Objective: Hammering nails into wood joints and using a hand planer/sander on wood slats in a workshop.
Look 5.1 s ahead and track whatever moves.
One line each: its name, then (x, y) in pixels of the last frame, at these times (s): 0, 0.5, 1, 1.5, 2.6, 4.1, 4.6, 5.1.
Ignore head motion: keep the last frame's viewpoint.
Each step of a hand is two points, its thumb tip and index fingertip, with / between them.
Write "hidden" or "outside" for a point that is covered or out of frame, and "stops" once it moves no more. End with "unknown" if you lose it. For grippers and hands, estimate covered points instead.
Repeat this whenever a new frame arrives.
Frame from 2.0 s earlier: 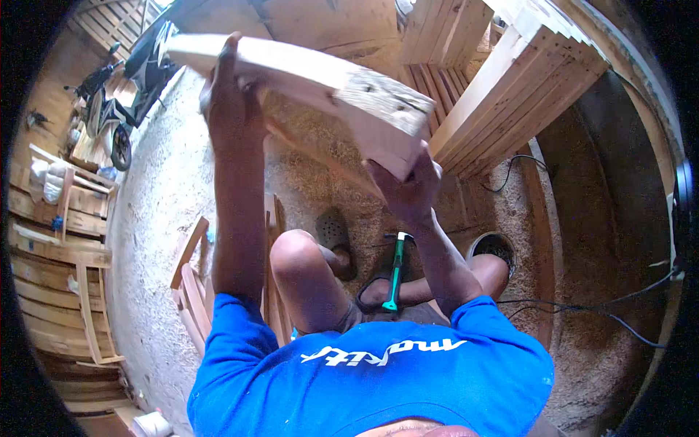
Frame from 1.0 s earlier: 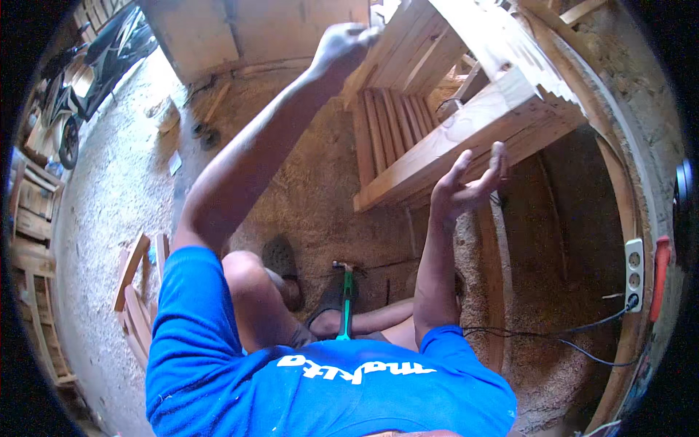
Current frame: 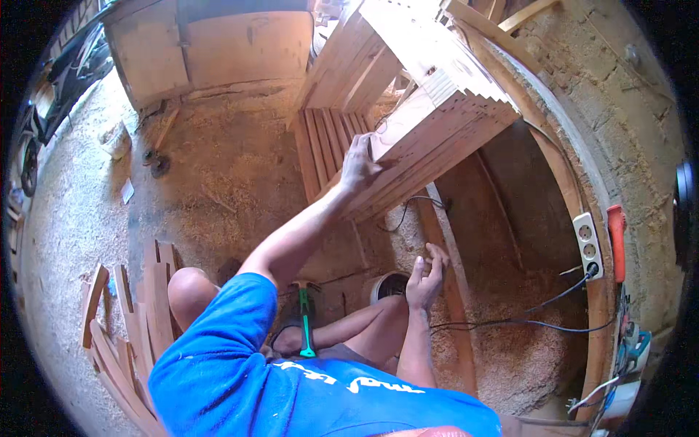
assembled wooden frame: (402, 129) (406, 119) (394, 145) stops
green-handled claw hammer: (305, 319) (305, 319) (305, 319) (305, 319) (305, 319) (316, 283) (300, 267) (290, 283)
round tub of nails: (390, 288) (390, 288) (390, 288) (390, 288) (404, 297) stops
left hand: (393, 165)/(375, 137) (398, 161)/(374, 134) (367, 245)/(378, 235) (341, 303)/(343, 294) (273, 316)/(273, 312) (296, 307)/(289, 304) (294, 292)/(283, 288) (220, 254)/(217, 251)
right hand: (422, 258)/(430, 245) (419, 271)/(427, 259) (397, 275)/(400, 266) (432, 291)/(436, 287) (409, 304)/(418, 305) (354, 329)/(362, 320) (488, 82)/(490, 77) (454, 16)/outside

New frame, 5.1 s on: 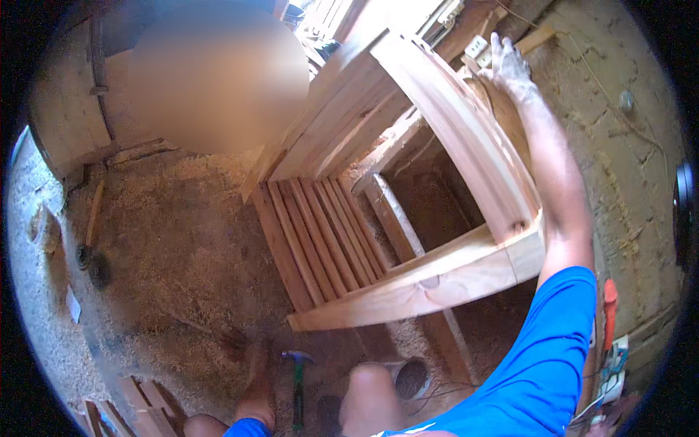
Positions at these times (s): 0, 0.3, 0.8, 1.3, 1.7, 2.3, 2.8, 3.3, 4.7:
curved wooden slat: (478, 52) (481, 51) (531, 111) (616, 309) (571, 380) (533, 367) (503, 379) (574, 279) (634, 147)
curved wooden slat: hidden hidden (545, 117) (602, 239) (569, 284) (518, 308) (556, 323) (578, 225) (592, 194)
left hand: (206, 362)/(199, 355) (179, 334)/(175, 328) (279, 320)/(270, 310) (327, 328)/(315, 310) (593, 333)/(579, 320) (564, 365)/(552, 344) (564, 346)/(556, 335) (590, 208)/(603, 219) (651, 227)/(637, 211)
right hand: (485, 69)/(495, 31) (482, 61)/(491, 40) (551, 141)/(569, 111) (593, 335)/(640, 319) (548, 436)/(572, 434) (551, 418)/(563, 386) (576, 392)/(568, 364) (622, 257)/(600, 245) (604, 311)/(610, 304)

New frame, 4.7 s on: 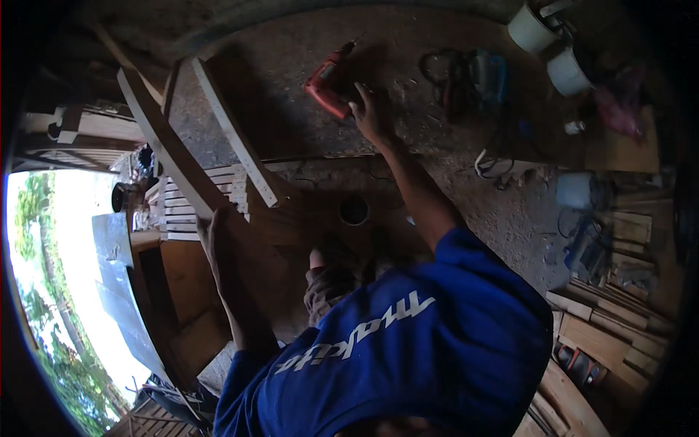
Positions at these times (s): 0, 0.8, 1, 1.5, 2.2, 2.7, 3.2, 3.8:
curved wooden slat: (173, 147) (271, 97) (260, 100) (256, 100) (260, 98) (262, 95) (273, 87) (264, 100)
red-handled hand tool: (451, 90) (451, 90) (451, 90) (504, 58) (541, 85) stops
black power cord: (435, 68) (435, 68) (435, 68) (435, 68) (449, 85) (461, 79) (471, 80) (453, 73)
left hand: (225, 208)/(219, 199) (288, 118)/(268, 105) (278, 113)/(256, 107) (276, 114)/(253, 108) (275, 112)/(254, 106) (276, 113)/(253, 106) (286, 103)/(263, 95) (279, 110)/(257, 104)
right hand: (357, 106)/(362, 86) (497, 167)/(502, 162) (480, 111)/(486, 107) (496, 88)/(507, 70) (497, 131)/(504, 127) (574, 113)/(569, 112) (591, 32)/(587, 29) outside

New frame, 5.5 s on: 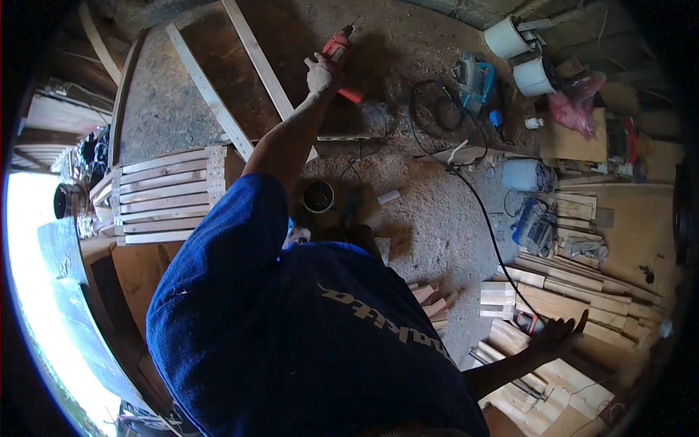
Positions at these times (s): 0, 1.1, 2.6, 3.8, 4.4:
curved wooden slat: (265, 74) (276, 101) (278, 107) (268, 84) (271, 100)
red electric drill: (336, 60) (402, 70) stops
teal electric planer: (475, 83) (475, 83) (475, 83) (485, 91) (515, 63)
black power cord: (453, 164) (446, 127) (436, 131) (448, 118) (448, 118)
left hand: (344, 74)/(320, 54) (295, 80)/(276, 57) (294, 83)/(282, 65) (278, 84)/(272, 61) (276, 81)/(263, 62)
right hand: (581, 327)/(582, 312) (356, 176)/(352, 178) (350, 157)/(349, 162) (485, 91)/(499, 91) (528, 70)/(525, 71)

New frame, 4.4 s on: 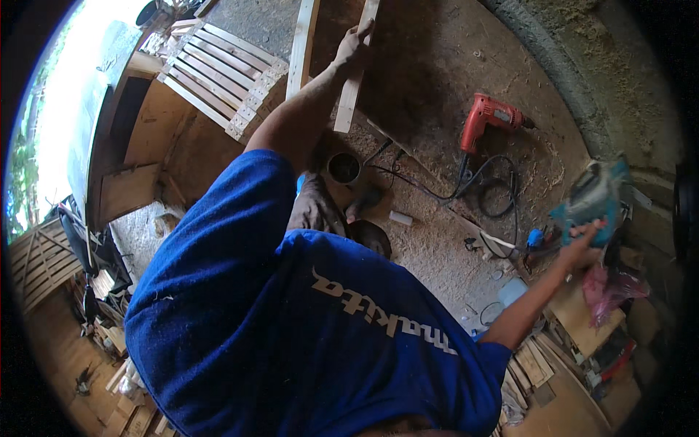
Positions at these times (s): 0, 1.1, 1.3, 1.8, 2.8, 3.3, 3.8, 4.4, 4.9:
curved wooden slat: (358, 57) (385, 103) (384, 89) (382, 57) (385, 147) (389, 132) (387, 88) (390, 68) (387, 66)
teal electric planer: (592, 203) (391, 186) (388, 163) (386, 114) (379, 87) (376, 43) outside outside outside
left hand: (373, 44)/(374, 20) (378, 37)/(372, 8) (381, 39)/(375, 10) (383, 31)/(382, 11) (389, 181)/(388, 178) (388, 202)/(382, 185) (389, 204)/(381, 184) (387, 203)/(382, 187) (388, 196)/(385, 185)
right hand: (597, 220)/(594, 219) (388, 218)/(399, 216) (388, 183)/(399, 180) (380, 120)/(393, 131) (379, 82)/(382, 91) (375, 28)/(382, 41) outside outside outside

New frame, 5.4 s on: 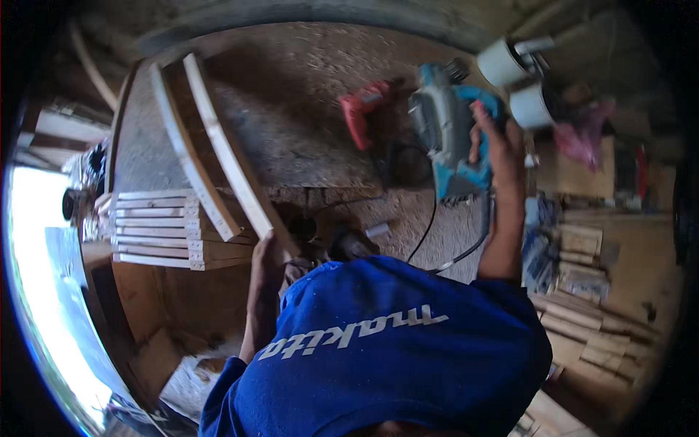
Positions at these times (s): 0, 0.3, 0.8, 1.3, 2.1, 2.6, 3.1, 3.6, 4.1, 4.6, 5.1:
curved wooden slat: (232, 158) (240, 159) (217, 166) (226, 171) (201, 193) (203, 181) (163, 171) (190, 164) (225, 200) (267, 240) (226, 282)
curved wooden slat: (188, 155) (188, 155) (188, 155) (188, 155) (188, 155) (188, 155) (200, 144) (196, 158) (227, 192) (266, 219) (217, 247)
teal electric planer: (457, 131) (537, 146) (457, 103) (464, 109) stops
left hand: (272, 234)/(284, 232) (258, 236)/(273, 223) (242, 244)/(245, 226) (246, 238)/(278, 218) (214, 225)/(215, 195) (211, 224)/(207, 188) (199, 208)/(172, 183) (221, 202)/(198, 182) (260, 237)/(235, 219) (315, 276)/(283, 262) (312, 314)/(275, 310)
right hand: (481, 106)/(474, 120) (545, 120)/(544, 126) (467, 91)/(469, 94) (412, 102)/(426, 81) (220, 195)/(191, 180) (243, 208)/(253, 181) (251, 206)/(252, 189) (254, 227)/(272, 207) (280, 260)/(284, 244) (262, 246)/(283, 199) (245, 289)/(226, 260)

